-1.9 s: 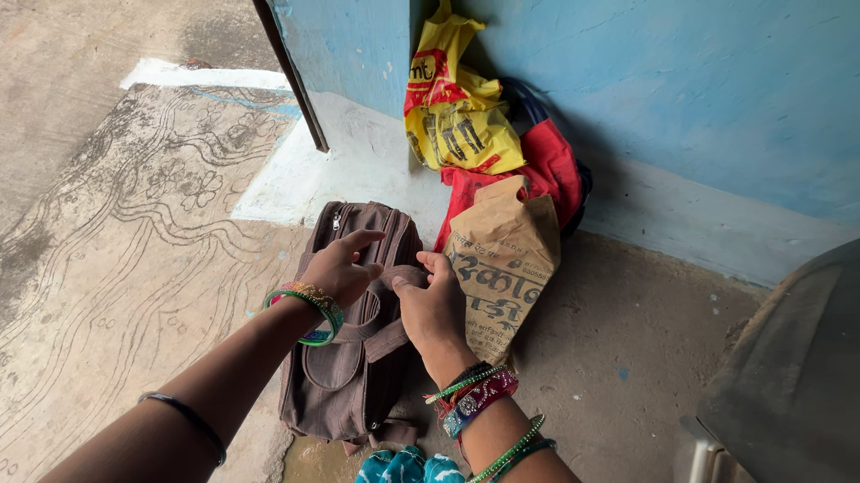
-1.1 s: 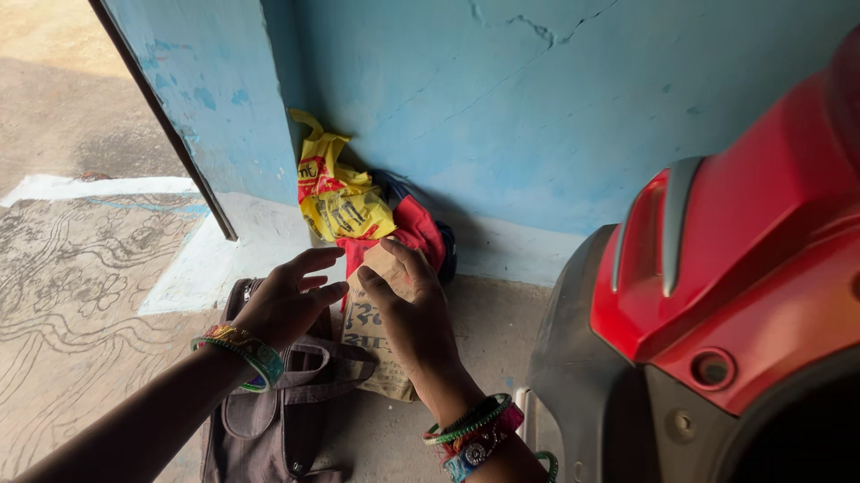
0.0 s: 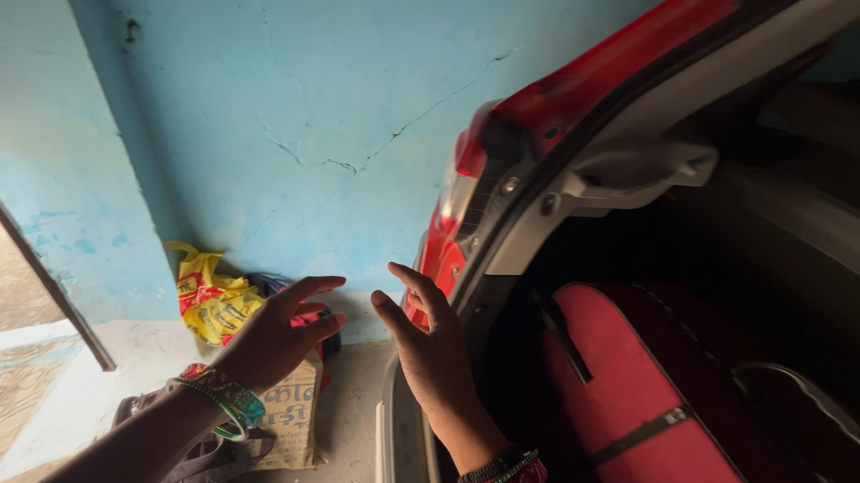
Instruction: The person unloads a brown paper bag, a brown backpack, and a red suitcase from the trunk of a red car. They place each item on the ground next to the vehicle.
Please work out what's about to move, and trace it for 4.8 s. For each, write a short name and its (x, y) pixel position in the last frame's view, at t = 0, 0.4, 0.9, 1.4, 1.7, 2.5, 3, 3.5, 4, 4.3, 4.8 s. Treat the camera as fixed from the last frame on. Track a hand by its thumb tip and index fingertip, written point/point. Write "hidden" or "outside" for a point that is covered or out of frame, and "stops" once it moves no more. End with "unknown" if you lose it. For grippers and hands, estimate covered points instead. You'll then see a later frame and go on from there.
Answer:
red suitcase: (658, 396) (658, 396) (658, 396) (658, 396) (658, 396) (658, 396) (658, 396) (658, 396) (609, 417) (612, 419) (617, 427)
left hand: (343, 322)/(345, 281) (390, 328)/(388, 278) (501, 349)/(498, 288) (655, 363)/(646, 301) (727, 369)/(703, 289) (768, 429)/(748, 363) (762, 420)/(722, 326) (743, 403)/(731, 349) (704, 346)/(699, 341) (776, 350)/(760, 347) (732, 341)/(730, 352)
right hand: (373, 295)/(392, 261) (447, 315)/(460, 271) (601, 353)/(598, 302) (776, 372)/(772, 323) (808, 390)/(834, 353) (751, 452)/(789, 425) (756, 449)/(822, 415) (739, 420)/(748, 409) (748, 398)/(741, 413) (759, 411)/(757, 401) (765, 454)/(819, 415)

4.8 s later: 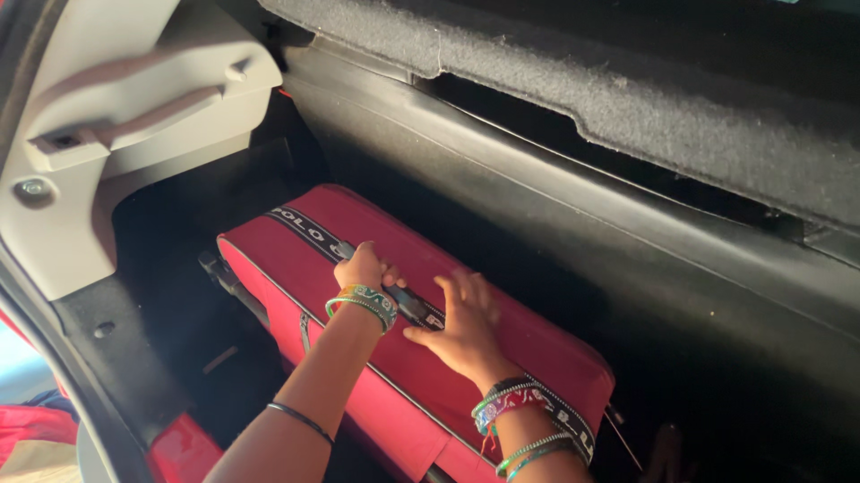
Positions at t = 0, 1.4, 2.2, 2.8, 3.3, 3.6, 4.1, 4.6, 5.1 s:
red suitcase: (410, 342) (383, 351) (367, 336) (361, 337) (365, 337) (353, 336) (364, 347) (397, 339) (371, 356)
left hand: (369, 243)/(369, 255) (368, 247)/(360, 279) (318, 256)/(296, 227) (320, 290)/(331, 252) (344, 281)/(351, 263) (354, 288)/(353, 279) (316, 233)/(303, 185) (254, 169)/(271, 200) (230, 187)/(246, 187)
right hand: (406, 334)/(440, 273) (359, 302)/(355, 286) (314, 283)/(319, 292) (320, 281)/(331, 296) (320, 286)/(335, 303) (328, 295)/(348, 316) (368, 312)/(382, 331) (396, 320)/(408, 339) (431, 364)/(445, 380)

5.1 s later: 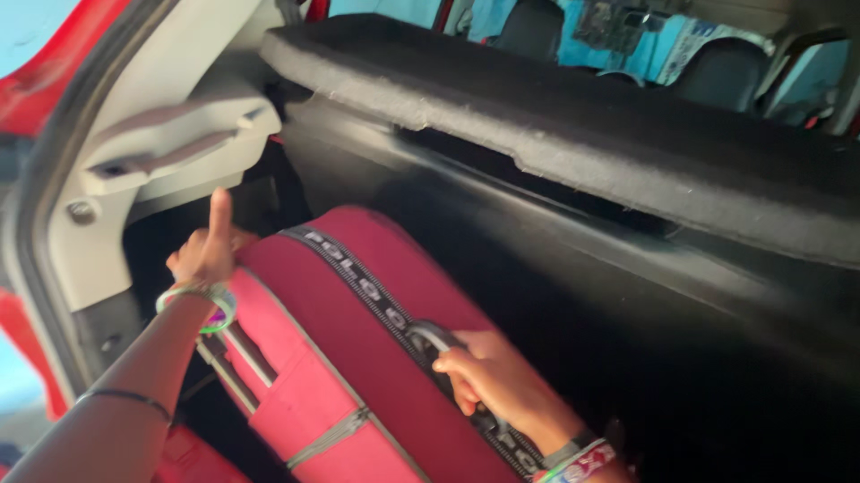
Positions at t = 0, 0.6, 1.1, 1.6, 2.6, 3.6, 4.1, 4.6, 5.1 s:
red suitcase: (376, 362) (365, 371) (387, 373) (399, 392) (399, 375) (426, 354) (419, 360) (428, 349) (388, 341)
left hand: (248, 212)/(253, 214) (208, 242)/(203, 239) (196, 242)/(199, 260) (208, 250)/(210, 256) (198, 273)/(221, 267) (217, 329)/(245, 312) (231, 265)/(272, 287) (243, 260)/(275, 285) (211, 197)/(236, 238)
right hand: (441, 358)/(452, 372) (474, 369)/(479, 385) (482, 372)/(493, 384) (256, 309)/(288, 244) (308, 298)/(300, 285) (365, 300)/(364, 256) (393, 276)/(400, 243) (381, 274)/(402, 270) (409, 231)/(427, 243)

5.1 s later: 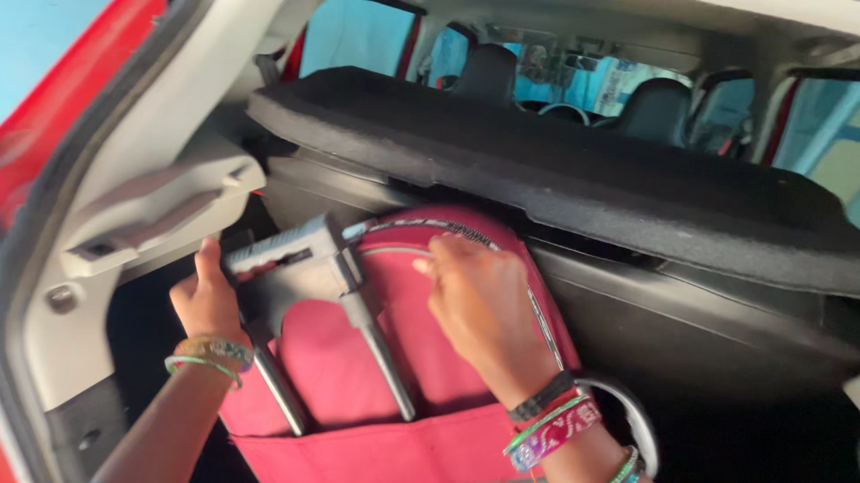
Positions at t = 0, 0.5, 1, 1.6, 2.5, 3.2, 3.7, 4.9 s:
red suitcase: (403, 369) (336, 380) (378, 396) (430, 416) (392, 409) (379, 408) outside outside
left hand: (207, 240)/(232, 280) (126, 248)/(168, 281) (186, 254)/(204, 280) (321, 219)/(306, 252) (307, 230)/(314, 235) (240, 268)/(253, 274) outside outside
right hand: (427, 262)/(445, 272) (404, 260)/(410, 261) (437, 299)/(442, 286) (486, 320)/(492, 301) (418, 246)/(431, 220) (448, 230)/(483, 253) (224, 272)/(347, 264) outside/(184, 464)

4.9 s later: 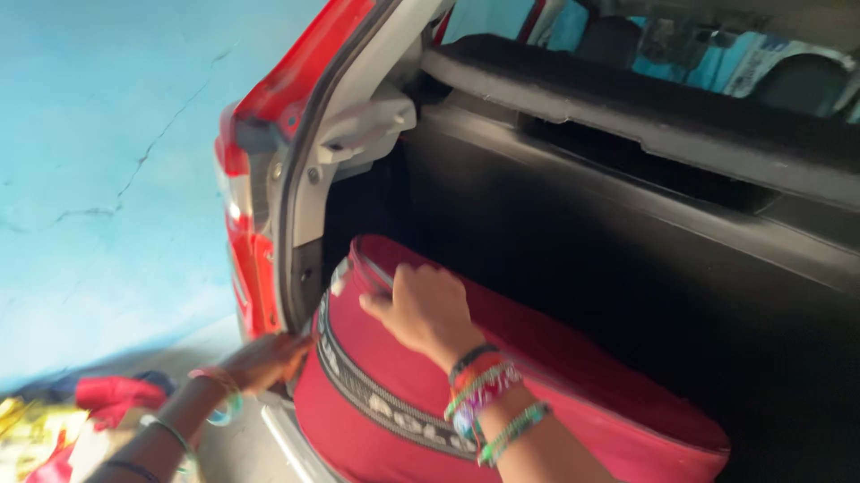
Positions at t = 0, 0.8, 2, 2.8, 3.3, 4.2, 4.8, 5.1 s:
red suitcase: (470, 389) (507, 370) (550, 376) (531, 352) (577, 360) (562, 349) (562, 316) (564, 317)
left hand: (309, 333)/(281, 379) (377, 268)/(362, 281) (472, 328)/(453, 296) (444, 306)/(428, 282) (576, 385)/(504, 349) (531, 314)/(509, 294) (572, 293)/(530, 270) (569, 288)/(527, 267)
right hand: (361, 299)/(403, 295) (395, 317)/(426, 325) (504, 334)/(495, 332) (567, 367)/(549, 354) (606, 428)/(563, 347) (595, 336)/(603, 322) (600, 307)/(613, 303) (602, 300)/(612, 298)

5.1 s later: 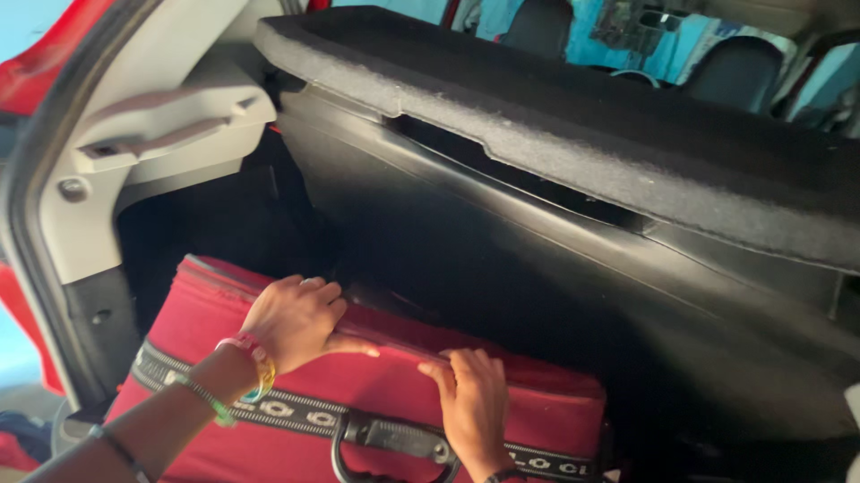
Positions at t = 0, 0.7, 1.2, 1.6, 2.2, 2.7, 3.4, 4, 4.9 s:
red suitcase: (363, 396) (329, 379) outside outside outside outside hidden hidden outside
left hand: (369, 358)/(321, 327) (382, 305)/(293, 270) (95, 335)/outside outside outside unknown
right hand: (423, 367)/(441, 362) (449, 318)/(469, 311) (259, 309)/(295, 277) outside outside unknown

